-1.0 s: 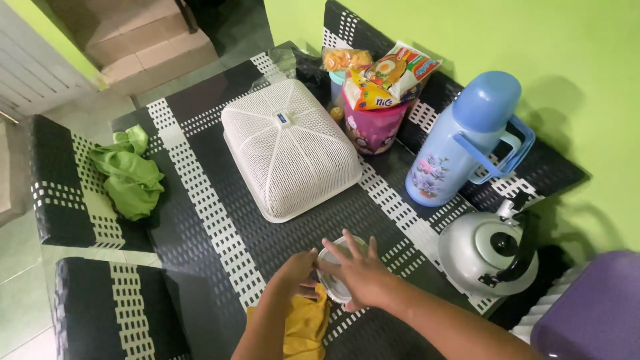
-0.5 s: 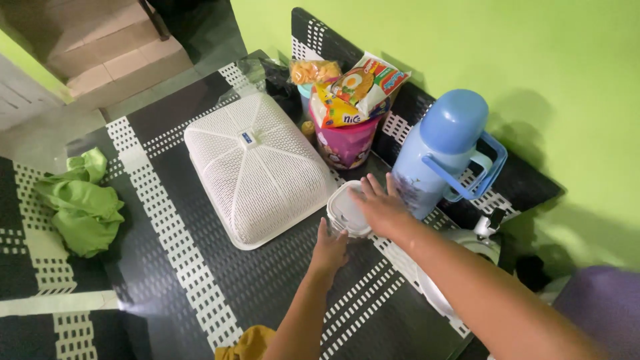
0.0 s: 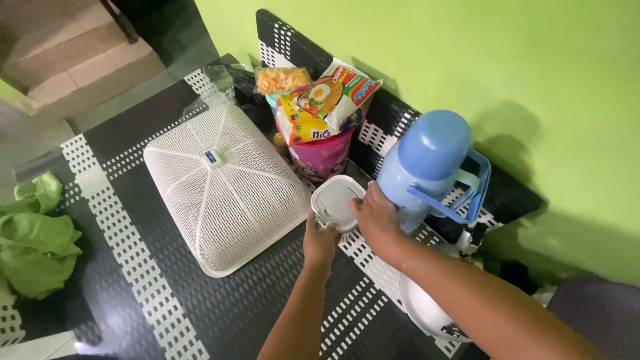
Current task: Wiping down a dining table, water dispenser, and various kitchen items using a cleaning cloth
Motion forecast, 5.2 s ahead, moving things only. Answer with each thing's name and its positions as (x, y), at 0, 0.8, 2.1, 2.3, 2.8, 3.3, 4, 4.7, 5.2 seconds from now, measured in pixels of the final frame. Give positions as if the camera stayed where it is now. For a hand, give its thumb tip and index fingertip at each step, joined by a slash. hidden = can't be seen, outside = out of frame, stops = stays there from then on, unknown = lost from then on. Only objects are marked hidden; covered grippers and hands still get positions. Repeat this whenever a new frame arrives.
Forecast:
clear jar with white lid: (337, 205) (379, 170) (355, 166) stops
yellow cleaning cloth: hidden hidden (182, 297) outside (263, 277) (335, 252) (332, 233) (335, 231) (220, 311)
instant noodle packet: (338, 93) (338, 93) (338, 93) (338, 93) (338, 93) (338, 93) (307, 106) (306, 105) (233, 46)
yellow snack packet: (305, 122) (305, 122) (305, 122) (305, 122) (305, 122) (309, 133) (313, 133) (236, 71) (236, 71)
left hand: (332, 222)/(310, 212) (374, 182)/(361, 185) outside/(130, 356) (87, 355)/(106, 348) (201, 253)/(213, 250) (331, 143)/(332, 168) (284, 133)/(287, 143) (285, 119)/(282, 137) (138, 264)/(151, 269)
right hand: (373, 218)/(363, 202) (373, 226)/(375, 222) (205, 303)/(203, 263) outside (296, 294)/(291, 270) (340, 263)/(337, 247) (335, 252)/(327, 234) (330, 260)/(328, 228) (232, 346)/(219, 302)

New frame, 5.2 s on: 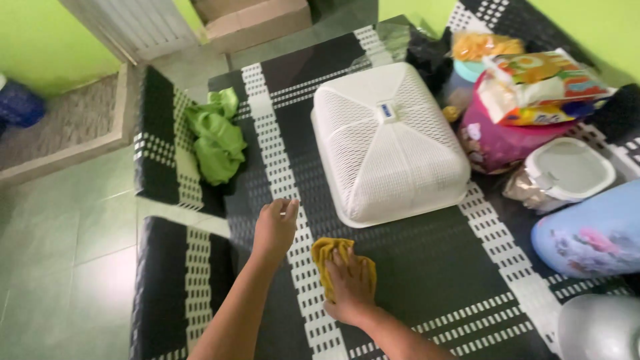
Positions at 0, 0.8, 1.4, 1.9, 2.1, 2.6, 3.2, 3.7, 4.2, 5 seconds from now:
yellow cleaning cloth: (340, 268) (317, 217) (266, 241) (304, 212) (312, 206) (329, 172) (297, 118) (290, 132) (332, 168) hidden
light green shirt: (216, 138) (216, 138) (216, 138) (216, 138) (216, 138) (254, 128) (254, 52) (245, 5) (264, 29) outside
left hand: (294, 200)/(297, 208) (166, 243)/(166, 219) (173, 218)/(176, 207) (227, 170)/(233, 158) (223, 151)/(231, 140) (249, 148)/(266, 150) (252, 25)/(261, 18) outside outside outside
right hand: (329, 303)/(327, 260) (303, 234)/(303, 210) (256, 254)/(253, 232) (279, 224)/(288, 217) (295, 198)/(317, 189) (313, 163)/(338, 158) (279, 112)/(296, 104) (295, 133)/(298, 122) (322, 166)/(337, 161) outside

